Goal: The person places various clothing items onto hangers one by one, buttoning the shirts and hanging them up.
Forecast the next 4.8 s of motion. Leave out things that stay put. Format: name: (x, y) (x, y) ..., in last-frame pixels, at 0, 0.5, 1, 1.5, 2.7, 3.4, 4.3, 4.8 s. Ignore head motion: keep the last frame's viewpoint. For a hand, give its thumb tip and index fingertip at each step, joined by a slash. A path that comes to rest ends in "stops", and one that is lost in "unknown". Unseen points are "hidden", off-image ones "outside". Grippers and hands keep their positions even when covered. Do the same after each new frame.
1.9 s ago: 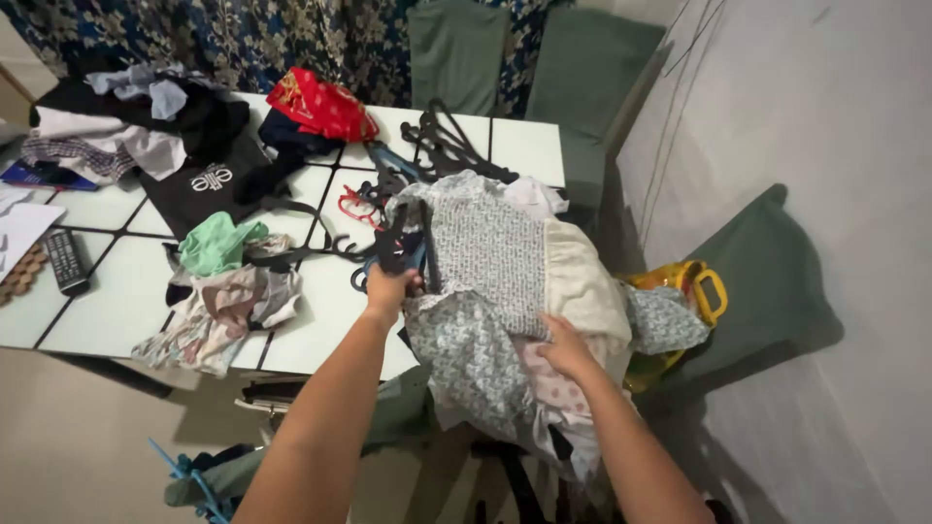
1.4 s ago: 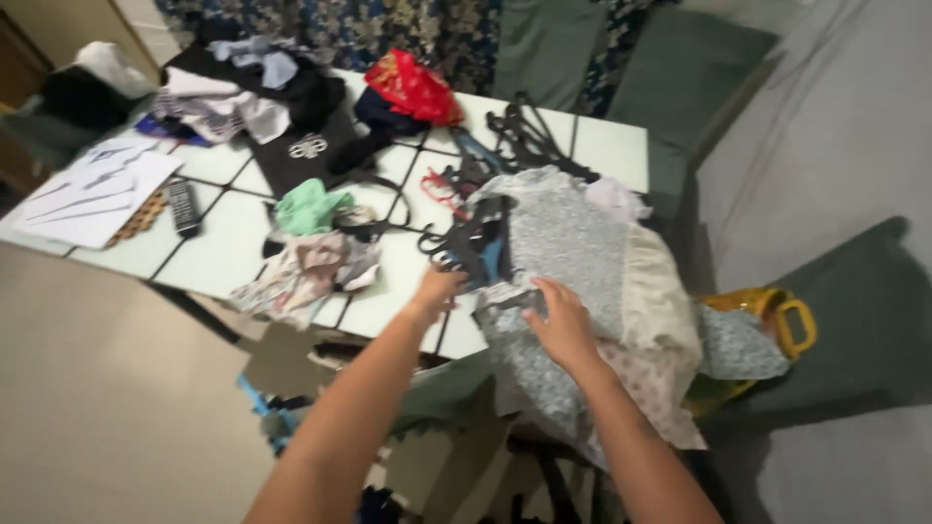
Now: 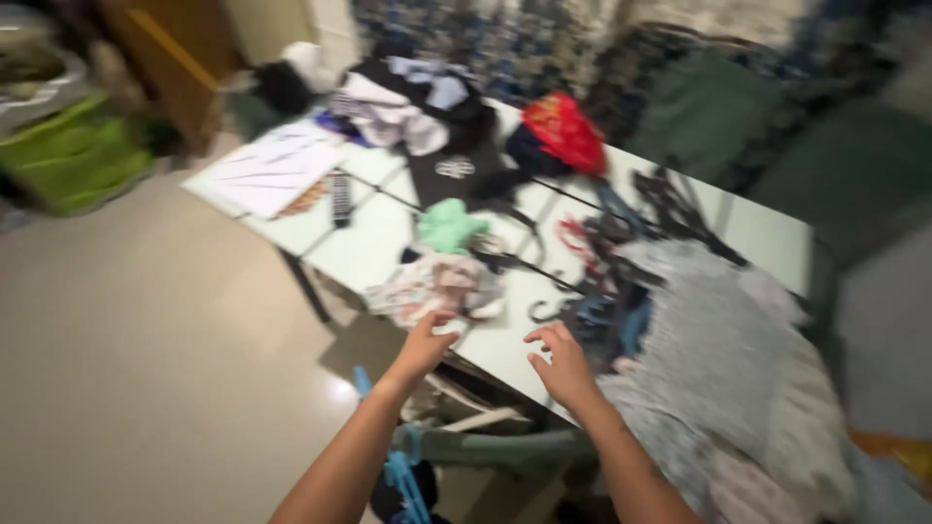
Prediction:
light blue blouse: (433, 80) (433, 80) (433, 80) (433, 80) (433, 89) (416, 89) (350, 260) (317, 270)
left hand: (457, 334)/(451, 314) (228, 336)/(222, 316) (114, 307)/(113, 286) (159, 204)/(162, 189) (313, 129)/(320, 124) (367, 86)/(370, 58) (316, 252)/(343, 257) (270, 164)/(294, 167)
right hand: (530, 357)/(528, 343) (328, 346)/(323, 326) (312, 313)/(311, 298) (322, 230)/(324, 224) (413, 106)/(417, 91) (395, 33)/(422, 27) (348, 175)/(355, 166) (332, 286)/(357, 268)

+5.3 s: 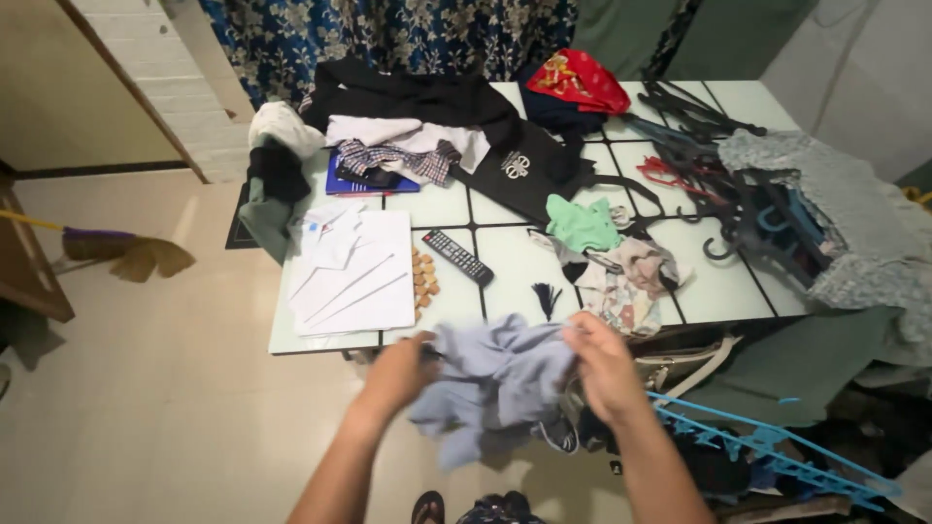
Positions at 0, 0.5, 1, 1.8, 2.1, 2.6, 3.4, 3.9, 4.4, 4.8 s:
light blue blouse: (495, 381) (535, 424) (552, 360) (559, 367) (553, 386) (577, 360) (581, 390) (575, 393) (575, 402) (547, 386)
left hand: (444, 365)/(437, 332) (559, 357)/(545, 357) (510, 274)/(518, 288) (473, 339)/(474, 315) (482, 314)/(470, 260) (472, 315)/(468, 262) (549, 358)/(556, 341) (518, 322)/(524, 323) (496, 358)/(488, 379) (448, 302)/(461, 283)
right hand: (569, 333)/(567, 332) (572, 365)/(584, 356) (624, 415)/(620, 401) (642, 350)/(642, 338) (641, 384)/(646, 371) (715, 364)/(723, 348) (645, 371)/(651, 299) (673, 371)/(680, 318) (717, 349)/(730, 326) (705, 369)/(711, 322)

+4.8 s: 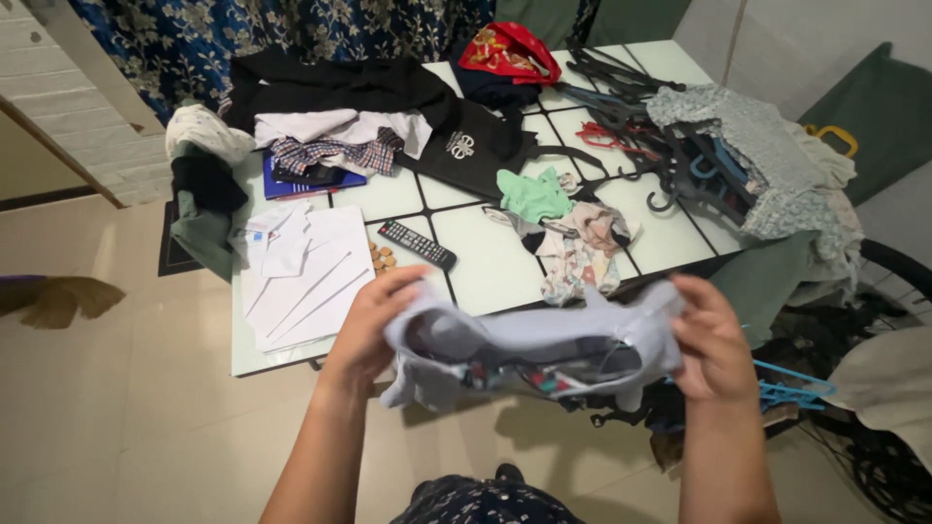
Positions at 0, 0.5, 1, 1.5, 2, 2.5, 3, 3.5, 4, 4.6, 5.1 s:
light blue blouse: (532, 349) (495, 315) (560, 191) (565, 193) (562, 171) (560, 178) (558, 186) (523, 244) (516, 312) (611, 434) outside
black plastic hanger: hidden hidden hidden hidden (605, 133) (606, 68) (606, 124) (609, 201) (665, 326) (715, 388) (702, 427)
left hand: (416, 293)/(426, 273) (391, 257)/(397, 227) (482, 115)/(481, 83) (521, 122)/(523, 101) (526, 125)/(526, 109) (520, 121)/(514, 103) (505, 120)/(502, 76) (510, 175)/(529, 125) (547, 263)/(579, 202) (647, 344)/(686, 298) (706, 456)/(736, 411)
right hand: (668, 318)/(667, 273) (647, 276)/(652, 232) (696, 150)/(707, 117) (622, 144)/(626, 132) (613, 132)/(624, 115) (634, 72)/(633, 62) (659, 92)/(650, 85) (657, 178)/(651, 164) (750, 305)/(741, 284) (776, 363)/(761, 347) (750, 388)/(735, 374)

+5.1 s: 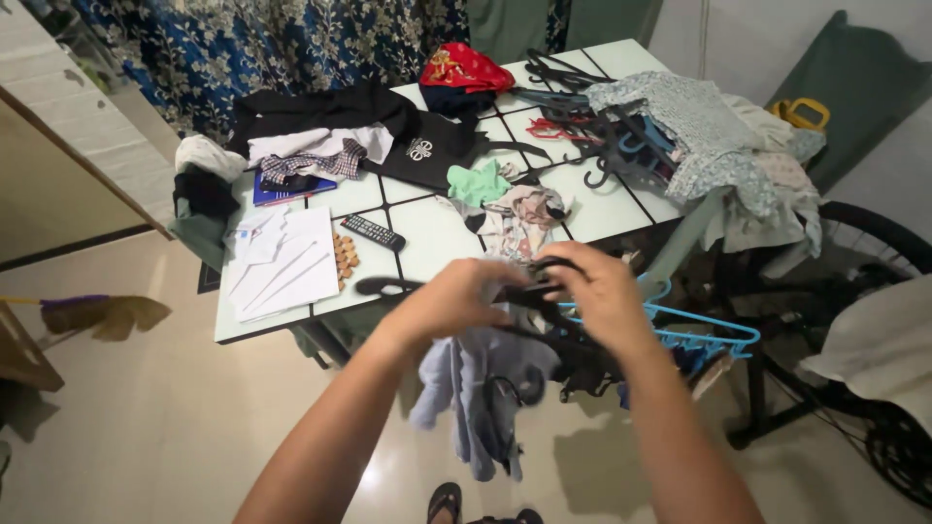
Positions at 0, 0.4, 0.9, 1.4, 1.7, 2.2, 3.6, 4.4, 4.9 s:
light blue blouse: (481, 386) (456, 348) (438, 343) (454, 364) (487, 369) (565, 407) (922, 337) (872, 67) (703, 118)
black plastic hanger: (517, 303) (472, 253) (381, 272) (368, 283) (440, 287) (607, 365) outside outside (635, 138)
left hand: (505, 318)/(529, 279) (452, 239)/(456, 215) (339, 272)/(342, 252) (349, 280)/(359, 263) (429, 285)/(437, 272) (519, 297)/(553, 270) (777, 212)/(781, 191) (764, 104)/(751, 81) (629, 186)/(608, 167)
right hand: (555, 267)/(542, 256) (481, 345)/(483, 336) (534, 294)/(524, 286) (537, 288)/(537, 291) (483, 311)/(487, 275) (622, 409)/(633, 400) outside (913, 9)/outside (652, 177)/(636, 147)

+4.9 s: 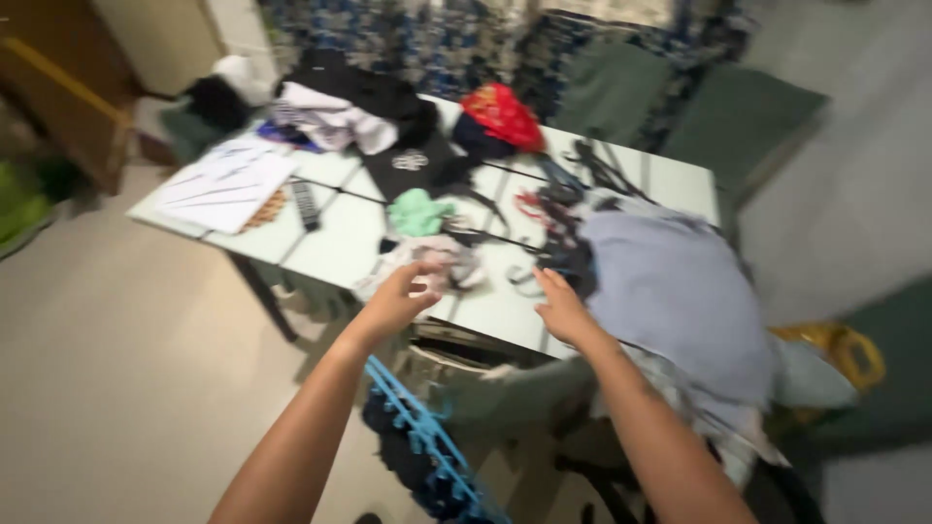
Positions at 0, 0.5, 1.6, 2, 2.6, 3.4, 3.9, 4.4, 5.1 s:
black pants: (364, 90) (364, 90) (364, 90) (349, 86) outside (213, 255) (246, 324) (235, 372) (243, 330)
left hand: (438, 296)/(437, 268) (243, 267)/(242, 235) (266, 140)/(270, 126) (277, 133)/(279, 122) (266, 49)/(281, 24) (246, 218)/(271, 198) (257, 314)/(265, 311) (226, 298)/(245, 311) (257, 300)/(266, 283)
right hand: (537, 308)/(536, 269) (337, 272)/(329, 237) (386, 149)/(393, 135) (398, 102)/(398, 92) outside (254, 224)/(297, 205) (266, 312)/(332, 289) (291, 385)/(306, 360) (262, 278)/(273, 261)

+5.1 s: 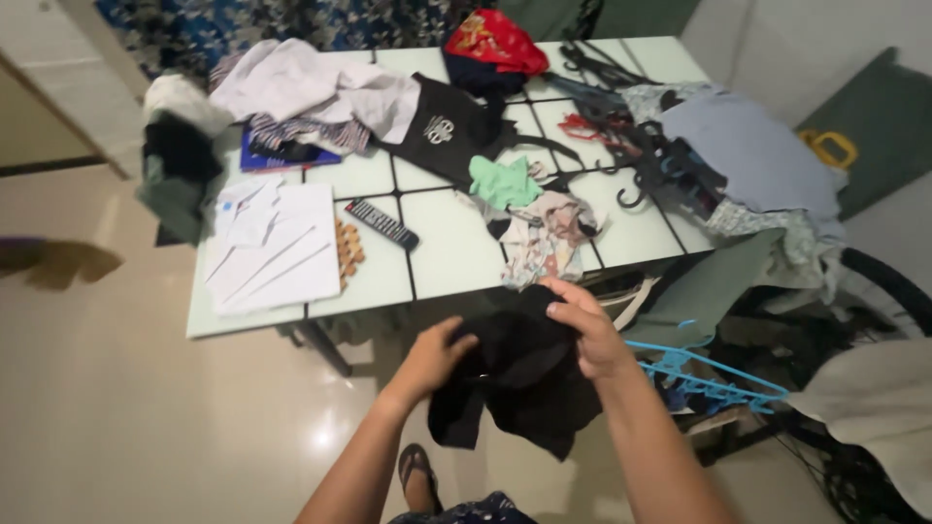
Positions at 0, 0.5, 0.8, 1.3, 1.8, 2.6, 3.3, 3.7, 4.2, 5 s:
black pants: (513, 371) (472, 233) (505, 105) outside (569, 68) (560, 63) (529, 14) (450, 48) (293, 134) (517, 226)
black plastic hanger: hidden hidden hidden (604, 67) (604, 67) (589, 71) (602, 79) (617, 104) (615, 178) (629, 122)
left hand: (474, 337)/(458, 316) (465, 211)/(463, 215) (491, 133)/(486, 124) (535, 7)/(529, 5) (528, 86)/(518, 85) (520, 89)/(513, 92) (489, 43)/(484, 36) (481, 50)/(476, 46) (520, 142)/(527, 127) (538, 159)/(539, 132)
right hand: (553, 310)/(533, 288) (583, 259)/(577, 239) (645, 176)/(633, 173) (636, 66)/(625, 52) (611, 85)/(615, 80) (614, 87)/(619, 86) (645, 83)/(642, 81) (657, 120)/(651, 114) (640, 196)/(652, 184) (601, 254)/(599, 238)

